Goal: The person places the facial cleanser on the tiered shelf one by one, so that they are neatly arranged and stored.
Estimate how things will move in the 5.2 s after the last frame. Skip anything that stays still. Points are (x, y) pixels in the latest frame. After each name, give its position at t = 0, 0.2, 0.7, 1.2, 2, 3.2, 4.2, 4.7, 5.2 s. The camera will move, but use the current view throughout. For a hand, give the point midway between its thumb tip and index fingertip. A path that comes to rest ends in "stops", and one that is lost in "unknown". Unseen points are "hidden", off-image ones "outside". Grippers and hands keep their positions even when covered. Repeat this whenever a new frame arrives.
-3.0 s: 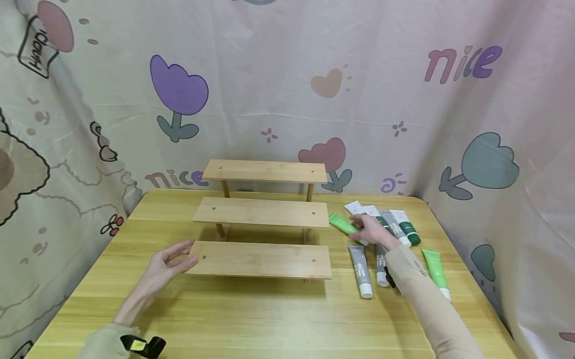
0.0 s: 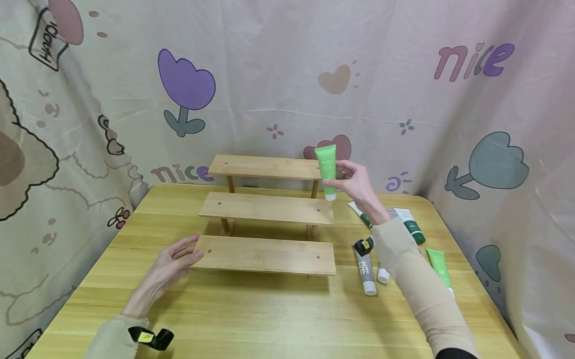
light green cleanser tube: (328, 171) (320, 167) (300, 156) (280, 146) (257, 140) (240, 142) stops
right hand: (321, 174) (313, 170) (291, 160) (270, 148) (247, 142) (231, 142) (245, 149) (274, 162) (315, 192)

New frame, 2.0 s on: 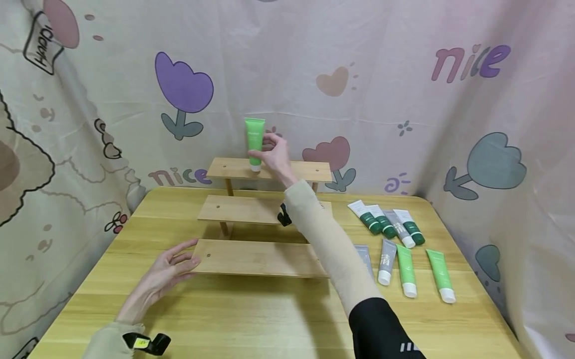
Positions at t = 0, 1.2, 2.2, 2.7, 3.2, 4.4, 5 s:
light green cleanser tube: (255, 143) (239, 144) stops
right hand: (246, 144) (229, 145) (244, 151) (273, 164) (314, 194) (362, 271) (360, 279)

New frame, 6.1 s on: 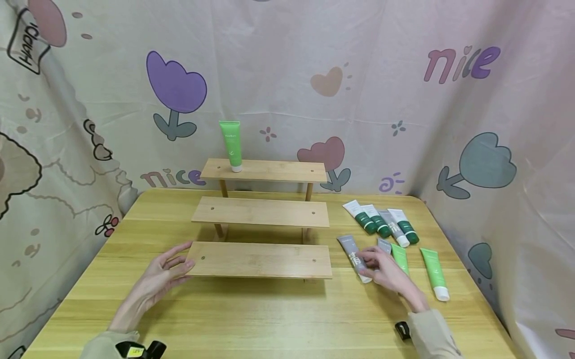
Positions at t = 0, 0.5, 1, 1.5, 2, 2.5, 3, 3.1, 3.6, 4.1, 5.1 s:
gray cleanser tube: (355, 258) (352, 253) (350, 251) (349, 250) (351, 243) (351, 234) (349, 223) (347, 221) (342, 206) (332, 192) (306, 167)
right hand: (354, 265) (353, 261) (353, 258) (354, 258) (355, 253) (355, 248) (352, 238) (350, 235) (342, 221) (330, 207) (301, 182)

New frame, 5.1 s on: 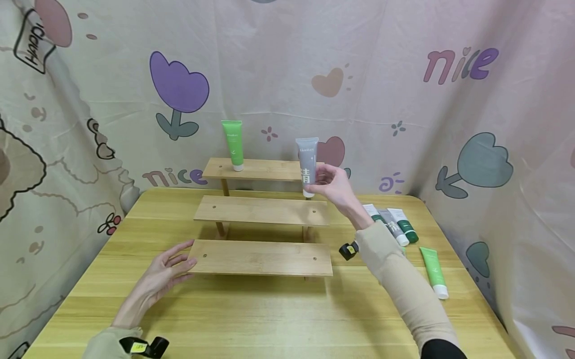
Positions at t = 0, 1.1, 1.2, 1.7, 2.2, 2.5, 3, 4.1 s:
gray cleanser tube: (308, 166) (283, 149) (282, 148) (277, 146) (270, 145) stops
right hand: (303, 181) (276, 163) (275, 162) (269, 158) (264, 157) (263, 157) (262, 156) (269, 156)

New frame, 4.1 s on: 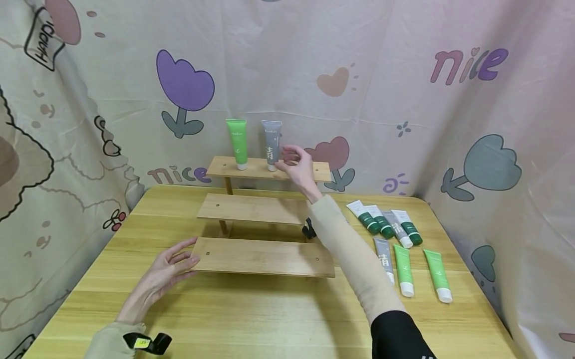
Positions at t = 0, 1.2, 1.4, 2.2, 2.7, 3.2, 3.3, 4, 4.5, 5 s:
gray cleanser tube: (385, 259) (385, 259) (385, 259) (385, 259) (385, 259) (385, 259) (387, 266) (381, 266) (378, 264) (374, 263)
right hand: (273, 155) (330, 185) (341, 195) (370, 240) (375, 253) (375, 258) (375, 258) (377, 259) (376, 262) (373, 263)

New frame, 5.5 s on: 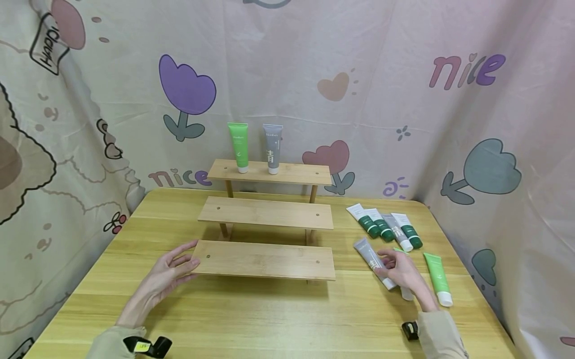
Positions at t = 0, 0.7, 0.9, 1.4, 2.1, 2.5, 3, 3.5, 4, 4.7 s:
gray cleanser tube: (375, 262) (375, 253) (373, 250) (370, 240) (365, 229) (357, 218) (349, 203) (342, 189) (335, 176) (327, 163)
right hand: (373, 265) (374, 257) (373, 255) (370, 247) (364, 235) (355, 223) (346, 210) (339, 195) (331, 182) (323, 168)

